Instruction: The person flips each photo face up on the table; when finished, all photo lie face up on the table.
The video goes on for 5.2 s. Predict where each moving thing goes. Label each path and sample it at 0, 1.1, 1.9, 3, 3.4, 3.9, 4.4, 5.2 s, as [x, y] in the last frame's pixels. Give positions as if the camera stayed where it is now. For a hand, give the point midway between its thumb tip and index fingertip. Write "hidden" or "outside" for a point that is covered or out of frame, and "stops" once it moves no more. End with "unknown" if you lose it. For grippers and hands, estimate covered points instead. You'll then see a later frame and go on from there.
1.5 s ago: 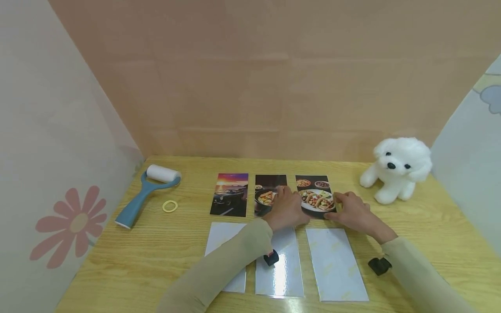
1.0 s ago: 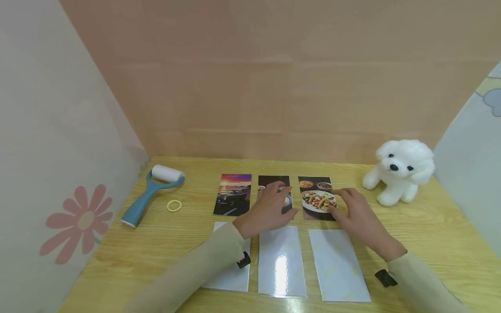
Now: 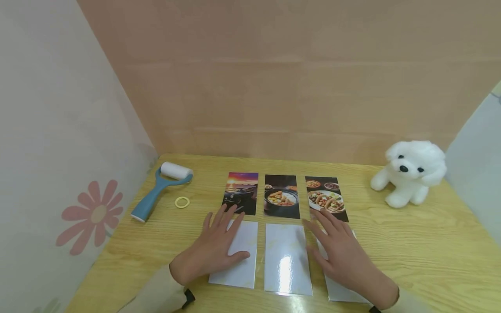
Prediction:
purple wisteria photo: [236, 253] [236, 253] [236, 253] [235, 250] [236, 248] [246, 244] [251, 248] [253, 242]
left hand: [249, 235] [225, 266] [224, 270] [221, 248] [220, 236] [240, 233] [248, 241] [252, 243]
right hand: [310, 237] [261, 266] [258, 269] [257, 269] [256, 265] [255, 248] [256, 242] [267, 235]

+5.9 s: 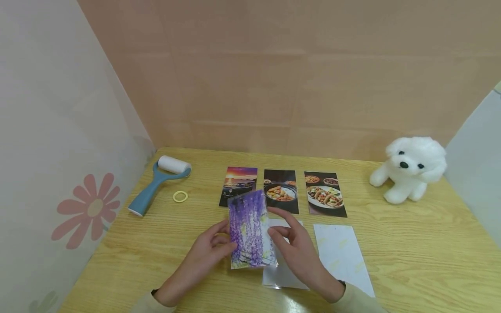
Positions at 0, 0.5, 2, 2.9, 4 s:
purple wisteria photo: [251, 230] [243, 229] [231, 242] stops
left hand: [235, 235] [228, 233] [219, 239] [236, 239] [274, 268]
right hand: [273, 220] [269, 228] [256, 245] [274, 237] [308, 266]

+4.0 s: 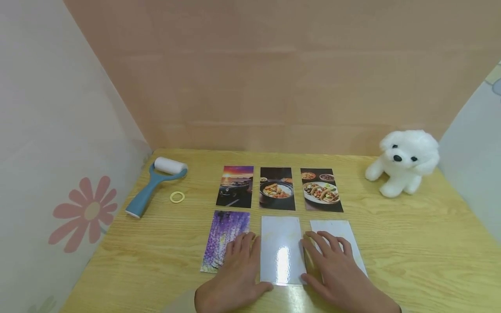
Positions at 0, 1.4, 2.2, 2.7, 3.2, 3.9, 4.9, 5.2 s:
pink flower photo: [282, 250] [283, 247] [289, 243] [292, 245] [293, 237] [288, 231] [283, 240] [283, 241]
left hand: [271, 265] [271, 252] [286, 252] [291, 249] [287, 243] [269, 240] stops
right hand: [305, 262] [306, 264] [298, 250] [297, 241] [308, 234] [315, 229] [310, 244] [308, 246]

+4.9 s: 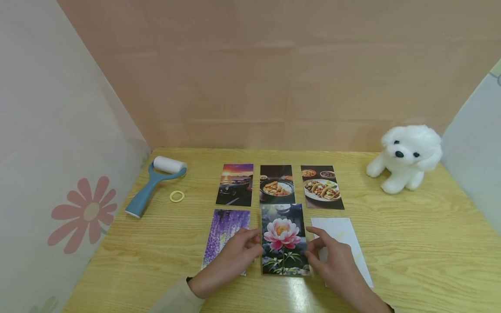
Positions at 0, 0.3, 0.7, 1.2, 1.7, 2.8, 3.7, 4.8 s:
left hand: [267, 242] [268, 242] [268, 255] [263, 255] [263, 256] [280, 244] [329, 275] [330, 272]
right hand: [311, 243] [309, 245] [307, 250] [306, 250] [305, 251] [317, 246] [354, 264] [367, 268]

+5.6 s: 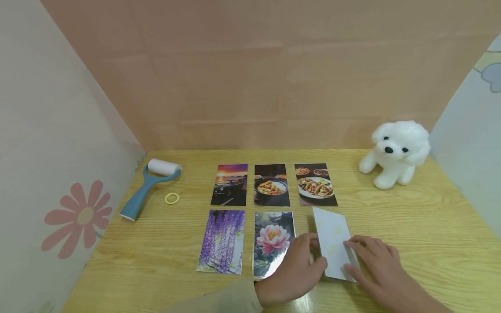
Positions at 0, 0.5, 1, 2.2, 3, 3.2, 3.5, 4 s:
bonsai tree photo: [334, 244] [334, 238] [336, 241] [336, 230] [333, 241] [332, 242] stops
left hand: [329, 251] [338, 254] [341, 258] [316, 240] [314, 261] stops
right hand: [350, 259] [345, 245] [347, 238] [369, 232] [363, 247] [361, 248] [359, 249] [355, 248]

